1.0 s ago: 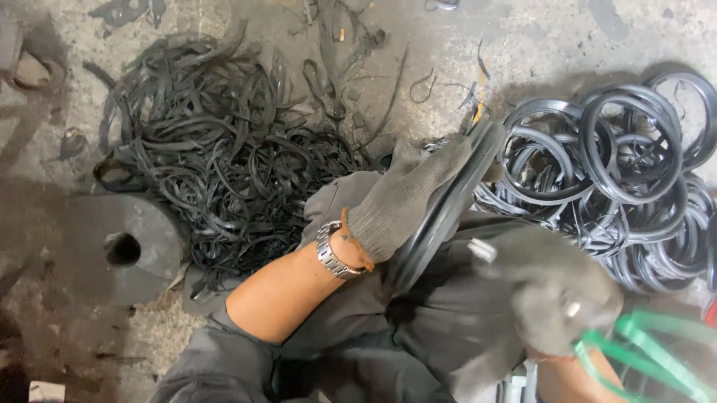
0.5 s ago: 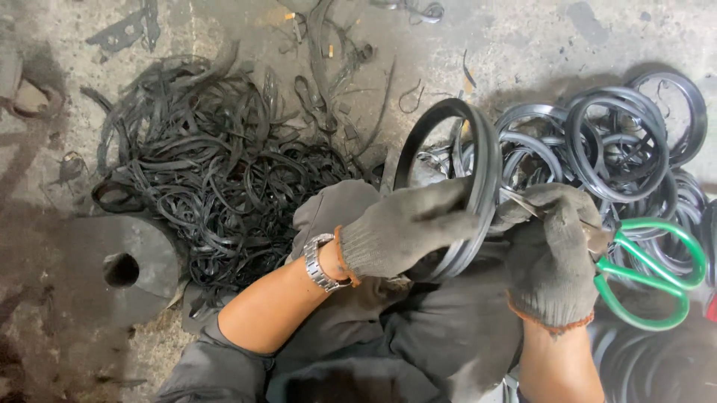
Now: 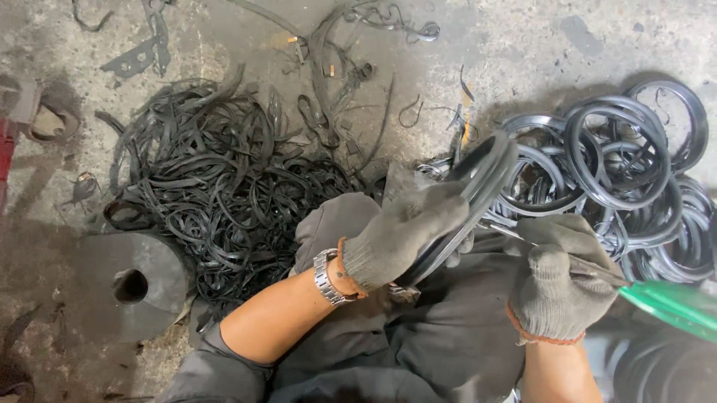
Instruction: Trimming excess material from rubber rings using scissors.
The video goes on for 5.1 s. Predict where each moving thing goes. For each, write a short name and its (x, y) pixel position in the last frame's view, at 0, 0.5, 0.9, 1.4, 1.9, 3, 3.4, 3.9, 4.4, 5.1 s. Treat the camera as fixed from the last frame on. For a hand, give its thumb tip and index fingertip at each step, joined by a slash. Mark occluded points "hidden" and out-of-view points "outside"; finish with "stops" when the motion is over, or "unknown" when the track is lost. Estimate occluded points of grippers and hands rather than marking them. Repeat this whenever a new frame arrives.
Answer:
black rubber ring: (459, 209) (457, 223) (448, 213) (452, 220) (452, 218) (450, 217) (455, 219) (454, 220) (446, 240) (466, 228)
green-handled scissors: (611, 280) (570, 319) (529, 319) (498, 356) (513, 345) (539, 337) (491, 359) (516, 352) (551, 192) (637, 200)
left hand: (464, 209)/(491, 198) (442, 200)/(458, 206) (447, 213)/(458, 182) (446, 195)/(460, 210) (441, 193)/(456, 194) (447, 206)/(461, 189) (445, 204)/(456, 208) (455, 198)/(466, 212) (461, 202)/(477, 221) (465, 214)/(476, 238)
right hand: (539, 257)/(532, 237) (491, 260)/(484, 239) (458, 253)/(456, 238) (458, 251)/(457, 237) (439, 276)/(430, 253) (448, 286)/(442, 267) (432, 287)/(425, 266) (434, 316)/(421, 289) (462, 179)/(452, 168) (576, 151)/(568, 145)

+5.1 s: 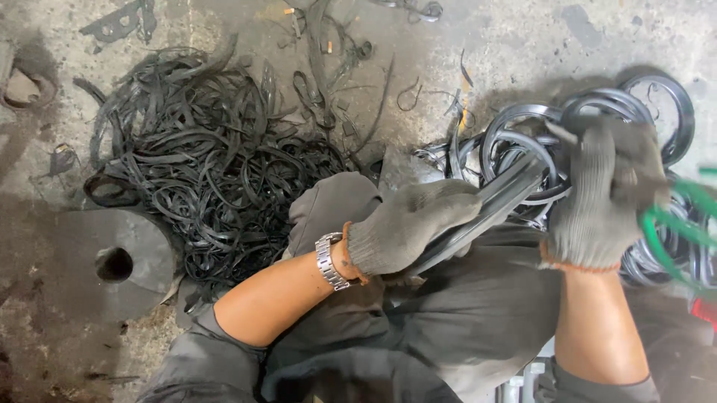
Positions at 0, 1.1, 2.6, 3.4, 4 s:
black rubber ring: (473, 217) (461, 219) (455, 219) (452, 221) (455, 225)
green-handled scissors: (650, 193) (511, 346) (496, 342) (541, 314) (537, 328)
left hand: (473, 203)/(482, 227) (461, 192)/(468, 205) (458, 185)/(467, 206) (457, 178)/(472, 205) (462, 187)/(461, 223)
right hand: (591, 140)/(580, 134) (460, 291)/(456, 266) (456, 285)/(454, 273) (462, 270)/(456, 258) (482, 251)/(481, 238)

